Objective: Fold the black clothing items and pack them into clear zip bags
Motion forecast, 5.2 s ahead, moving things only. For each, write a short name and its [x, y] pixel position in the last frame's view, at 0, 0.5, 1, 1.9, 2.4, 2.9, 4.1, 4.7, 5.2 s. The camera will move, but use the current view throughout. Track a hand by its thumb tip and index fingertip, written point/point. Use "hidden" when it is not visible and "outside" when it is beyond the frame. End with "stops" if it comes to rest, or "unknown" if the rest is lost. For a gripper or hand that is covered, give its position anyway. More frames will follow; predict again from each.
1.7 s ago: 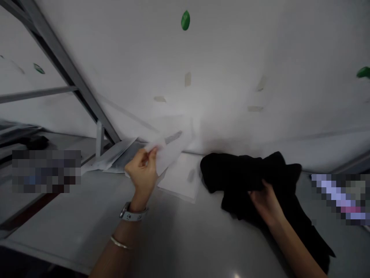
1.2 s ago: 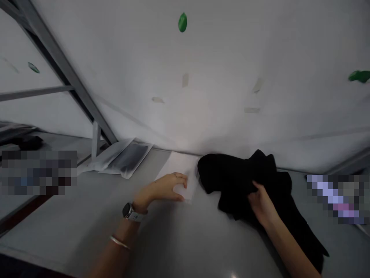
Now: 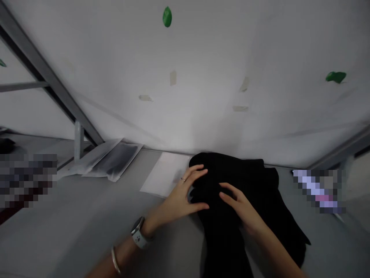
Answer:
black T-shirt: [221, 224] [199, 217] [199, 217] [210, 206] [249, 188] [250, 192] stops
clear zip bag: [118, 160] [118, 160] [118, 160] [118, 160] [118, 160] [118, 160] [114, 157] [171, 164] [177, 170]
dark navy T-shirt with yellow logos: [119, 159] [119, 159] [119, 159] [119, 159] [119, 159] [119, 159] [115, 155] [170, 165] [174, 172]
left hand: [208, 203]/[207, 174] [174, 167]/[170, 155] [169, 179]/[173, 179] [177, 166]/[174, 171] [207, 151]/[204, 155] [216, 176]/[218, 164] [123, 166]/[125, 164] [159, 167]/[166, 162] [161, 166]/[165, 166]
right hand: [220, 191]/[218, 186] [208, 242]/[211, 216] [222, 211]/[219, 214] [253, 179]/[249, 182] [282, 151]/[281, 152] [223, 179]/[221, 167] [224, 183]/[222, 171] [226, 183]/[227, 167] [214, 196]/[225, 168]

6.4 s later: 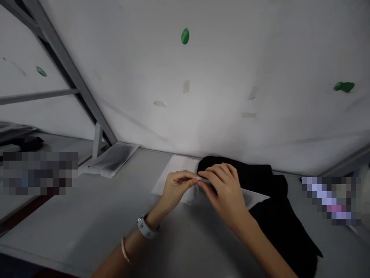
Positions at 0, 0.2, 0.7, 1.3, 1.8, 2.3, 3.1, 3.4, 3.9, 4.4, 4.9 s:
clear zip bag: [223, 197] [218, 196] [208, 184] [222, 188] [210, 189] [205, 189] [173, 156] [182, 170] [182, 175] [182, 166] [182, 166]
dark navy T-shirt with yellow logos: [217, 198] [214, 198] [206, 185] [217, 190] [214, 189] [218, 189] [255, 176] [241, 185] [237, 187] [229, 193] [229, 192]
left hand: [199, 179]/[198, 179] [199, 179]/[199, 179] [183, 164]/[182, 165] [191, 172]/[192, 174] [197, 176]/[198, 178] [192, 170]/[189, 174] [150, 153]/[150, 151] [184, 174]/[187, 175] [185, 176]/[187, 166] [187, 175]/[185, 165] [190, 172]/[192, 165]
right hand: [203, 180]/[200, 177] [200, 177]/[199, 180] [238, 180]/[238, 182] [226, 201]/[220, 190] [214, 197]/[211, 188] [226, 187]/[224, 183] [263, 172]/[258, 168] [249, 177]/[247, 172] [247, 178]/[247, 173] [239, 183]/[240, 178] [231, 183]/[230, 181]

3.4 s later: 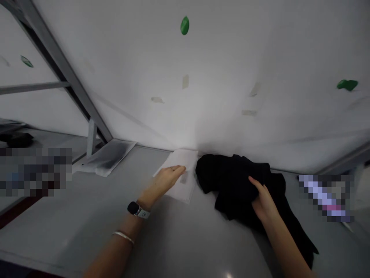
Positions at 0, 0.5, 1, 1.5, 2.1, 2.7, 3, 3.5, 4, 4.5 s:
dark navy T-shirt with yellow logos: [240, 184] [235, 186] [228, 192] [227, 193] [216, 197] [205, 198] [216, 193] [217, 193] [242, 200] [235, 205]
left hand: [183, 173]/[185, 174] [183, 175]/[185, 164] [185, 173]/[183, 163] [189, 170]/[190, 163] [194, 180]/[197, 173] [192, 177]/[194, 179] [189, 172]/[189, 178] [186, 174]/[189, 171] [184, 168]/[184, 171] [192, 174]/[195, 171]
right hand: [248, 175]/[246, 171] [246, 176]/[246, 171] [238, 181]/[239, 176] [231, 182]/[229, 179] [236, 181]/[232, 179] [214, 207]/[214, 180] [245, 186]/[243, 176] [250, 180]/[258, 165] [316, 210]/[293, 190] [286, 193]/[286, 195]

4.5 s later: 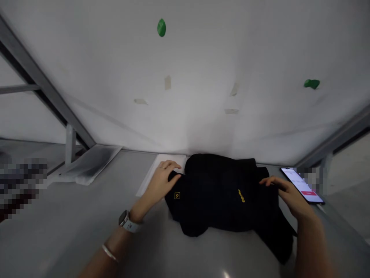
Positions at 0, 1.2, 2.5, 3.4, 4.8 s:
dark navy T-shirt with yellow logos: [223, 202] [208, 195] [212, 166] [278, 219] [245, 188]
left hand: [180, 176]/[183, 172] [233, 148]/[231, 151] [179, 102]/[180, 104] [193, 140]/[189, 143] [212, 174]/[213, 160]
right hand: [268, 186]/[269, 188] [245, 183]/[247, 182] [249, 171]/[246, 176] [340, 171]/[333, 165] [219, 174]/[219, 163]

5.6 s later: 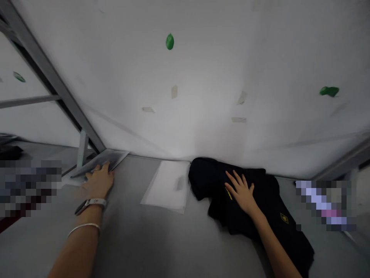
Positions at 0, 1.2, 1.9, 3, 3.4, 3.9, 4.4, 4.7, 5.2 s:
clear zip bag: [98, 164] [198, 190] [204, 192] [214, 202] [215, 205] [205, 191] [206, 196] [204, 204] [193, 200]
black T-shirt: [98, 163] [199, 191] [204, 195] [213, 205] [213, 208] [203, 194] [206, 198] [214, 211] [223, 198]
left hand: [114, 172]/[110, 166] [189, 187]/[188, 182] [190, 187]/[192, 189] [201, 220]/[207, 215] [201, 218]/[209, 216] [185, 186]/[190, 186] [189, 193]/[197, 191] [196, 210]/[203, 205] [185, 187]/[189, 186]
right hand: [226, 183]/[226, 172] [231, 194]/[224, 193] [224, 199]/[214, 195] [214, 222]/[208, 217] [216, 217]/[211, 218] [242, 186]/[240, 185] [236, 199]/[223, 196] [214, 213]/[212, 199] [243, 196]/[231, 180]

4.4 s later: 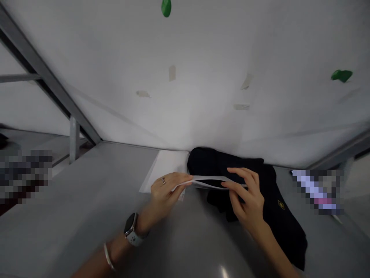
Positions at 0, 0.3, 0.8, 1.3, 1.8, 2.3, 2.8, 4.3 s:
clear zip bag: [207, 183] [203, 191] [193, 187] [163, 148] [163, 169] stops
black T-shirt: [208, 184] [215, 197] [228, 183] [223, 207] [209, 203] [200, 207] [198, 208] [203, 203]
left hand: [188, 181]/[195, 179] [194, 198]/[202, 192] [183, 175]/[187, 174] [141, 148]/[143, 143] [184, 195]/[186, 182] [197, 189]/[198, 184] [193, 186]/[198, 185] [160, 168]/[162, 162]
right hand: [235, 186]/[223, 184] [212, 200]/[211, 186] [242, 183]/[231, 168] [225, 181]/[222, 178] [217, 180]/[215, 180] [213, 188]/[208, 176] [216, 191]/[207, 189] [224, 207]/[218, 210]

